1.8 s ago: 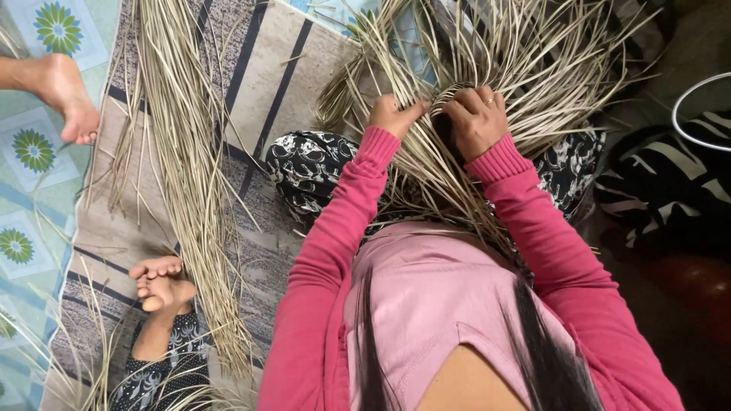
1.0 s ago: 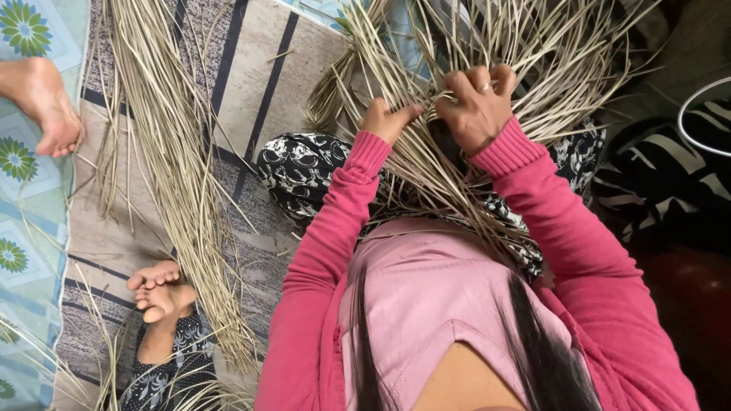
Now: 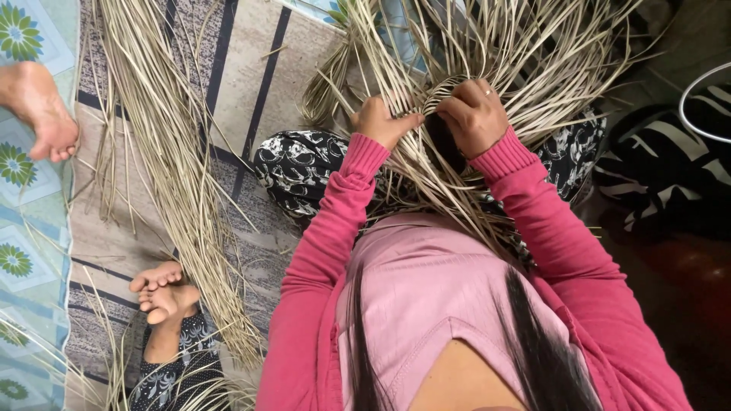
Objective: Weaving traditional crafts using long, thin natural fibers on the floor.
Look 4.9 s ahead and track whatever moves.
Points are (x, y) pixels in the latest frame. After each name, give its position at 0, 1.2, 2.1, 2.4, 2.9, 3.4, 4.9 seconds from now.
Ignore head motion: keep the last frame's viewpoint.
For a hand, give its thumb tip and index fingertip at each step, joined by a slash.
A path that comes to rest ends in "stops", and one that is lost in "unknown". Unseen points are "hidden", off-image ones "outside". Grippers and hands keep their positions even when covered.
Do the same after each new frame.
partly woven straw basket with long loose fibers: (455, 110) (463, 110) (448, 79) (446, 73) (461, 87) (457, 93) (452, 98)
left hand: (421, 116)/(394, 112) (337, 134)/(318, 146) (412, 62)/(401, 59) (441, 20)/(427, 29) (428, 40)/(438, 21) (429, 16)/(439, 20) (414, 64)/(414, 45)
right hand: (440, 105)/(442, 105) (292, 194)/(285, 192) (429, 69)/(431, 62) (428, 59)/(439, 51) outside (440, 61)/(422, 64) (446, 85)/(456, 85)

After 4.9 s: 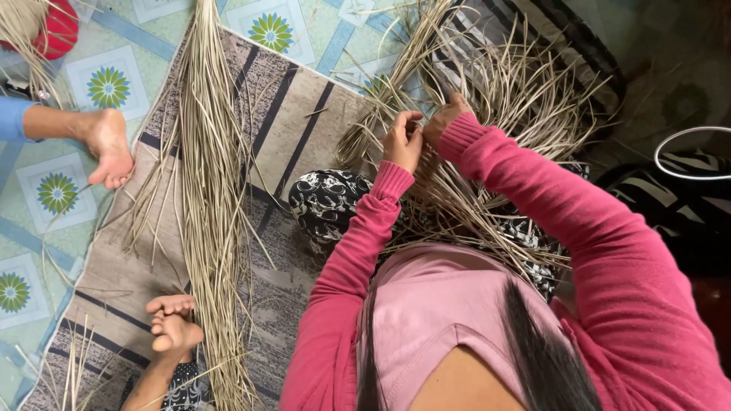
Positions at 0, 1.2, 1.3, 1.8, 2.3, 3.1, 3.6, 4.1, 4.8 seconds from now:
partly woven straw basket with long loose fibers: (451, 154) (467, 161) (466, 163) (461, 155) (459, 153) (464, 154) (463, 158) (456, 159) (447, 161)
left hand: (421, 130)/(421, 116) (442, 141)/(443, 126) (441, 142)/(442, 127) (431, 107)/(434, 104) (430, 108)/(432, 100) (438, 132)/(438, 120) (439, 137)/(447, 128) (418, 123)/(421, 117) (403, 141)/(406, 129)
right hand: (446, 145)/(453, 144) (463, 95)/(450, 76) (463, 96)/(449, 82) (467, 94)/(454, 99) (453, 127)/(445, 126) (455, 100)/(451, 99) unknown

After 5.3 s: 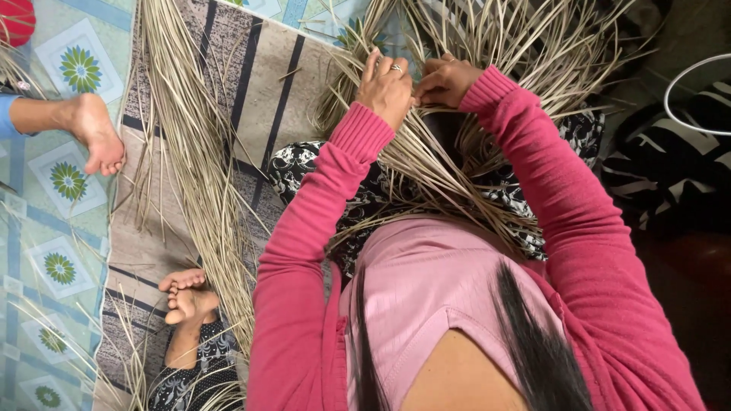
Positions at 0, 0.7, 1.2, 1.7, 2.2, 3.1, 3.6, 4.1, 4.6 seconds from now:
partly woven straw basket with long loose fibers: (445, 119) (446, 117) (447, 112) (446, 115) (446, 119) (435, 119) (428, 127) (429, 126) (430, 120)
left hand: (406, 99)/(402, 83) (382, 122)/(383, 122) (386, 125)/(387, 124) (389, 126)/(390, 127) (389, 130)/(388, 129) (392, 125)/(391, 123) (396, 124)/(385, 120) (388, 120)/(387, 118) (384, 123)/(385, 120)
right hand: (424, 102)/(420, 100) (424, 96)/(423, 92) (442, 140)/(445, 140) (447, 118)/(454, 113) (454, 137)/(452, 137) (425, 52)/(416, 22) (396, 126)/(393, 116) (392, 116)/(393, 113) (390, 124)/(394, 120)

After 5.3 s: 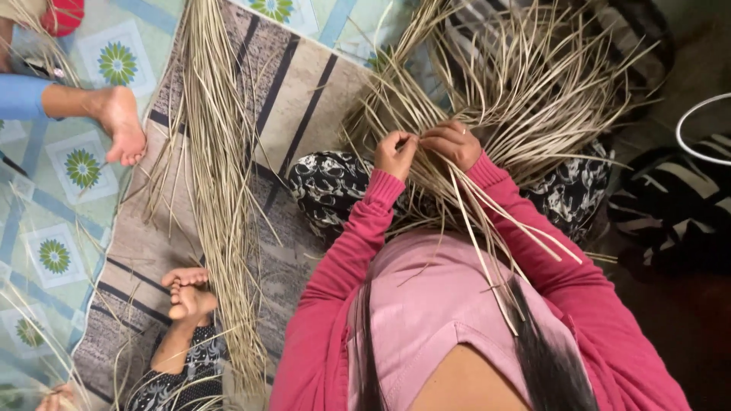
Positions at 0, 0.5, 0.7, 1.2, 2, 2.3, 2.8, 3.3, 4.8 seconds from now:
right hand: (423, 150)/(423, 142) (421, 130)/(420, 120) (428, 136)/(423, 123) (429, 139)/(433, 139) (433, 135)/(434, 121) (429, 136)/(430, 126) (432, 138)/(429, 134) (430, 134)/(429, 130) (432, 127)/(435, 121)

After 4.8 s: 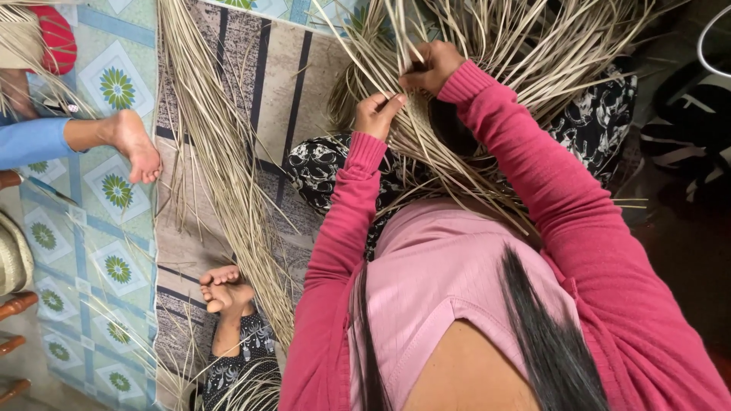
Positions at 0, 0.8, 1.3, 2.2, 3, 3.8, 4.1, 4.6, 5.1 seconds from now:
left hand: (403, 99)/(404, 97) (410, 103)/(407, 104) (415, 108)/(413, 104) (421, 113)/(417, 106) (409, 100)/(408, 101) (412, 100)/(409, 93) (412, 104)/(414, 96) (414, 102)/(405, 96) (414, 99)/(412, 91)
right hand: (408, 84)/(410, 77) (408, 83)/(407, 81) (415, 92)/(412, 85) (408, 87)/(406, 80) (418, 88)/(417, 83) (424, 91)/(424, 81) (423, 98)/(420, 94) (417, 76)/(412, 73) (421, 89)/(416, 79)

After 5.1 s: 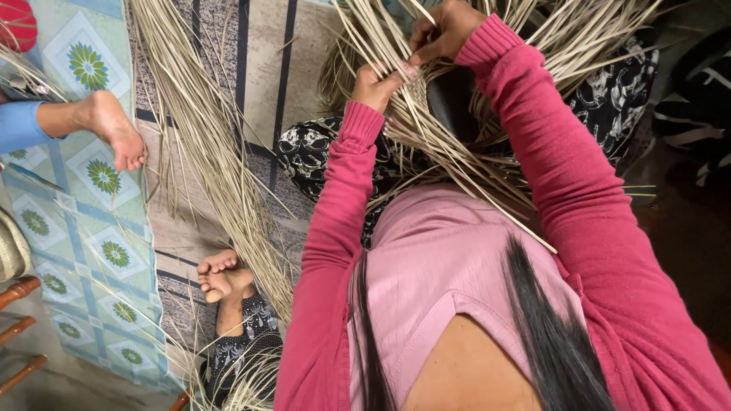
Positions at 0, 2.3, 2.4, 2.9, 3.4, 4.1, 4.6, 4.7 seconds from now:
partly woven straw basket with long loose fibers: (452, 91) (457, 97) (457, 96) (459, 94) (464, 85) stops
right hand: (419, 61)/(414, 50) (452, 66)/(444, 57) (452, 69)/(446, 62) (442, 40)/(435, 36) outside/(495, 15) (447, 73)/(447, 65) (450, 82)/(448, 74) (450, 80)/(448, 74)

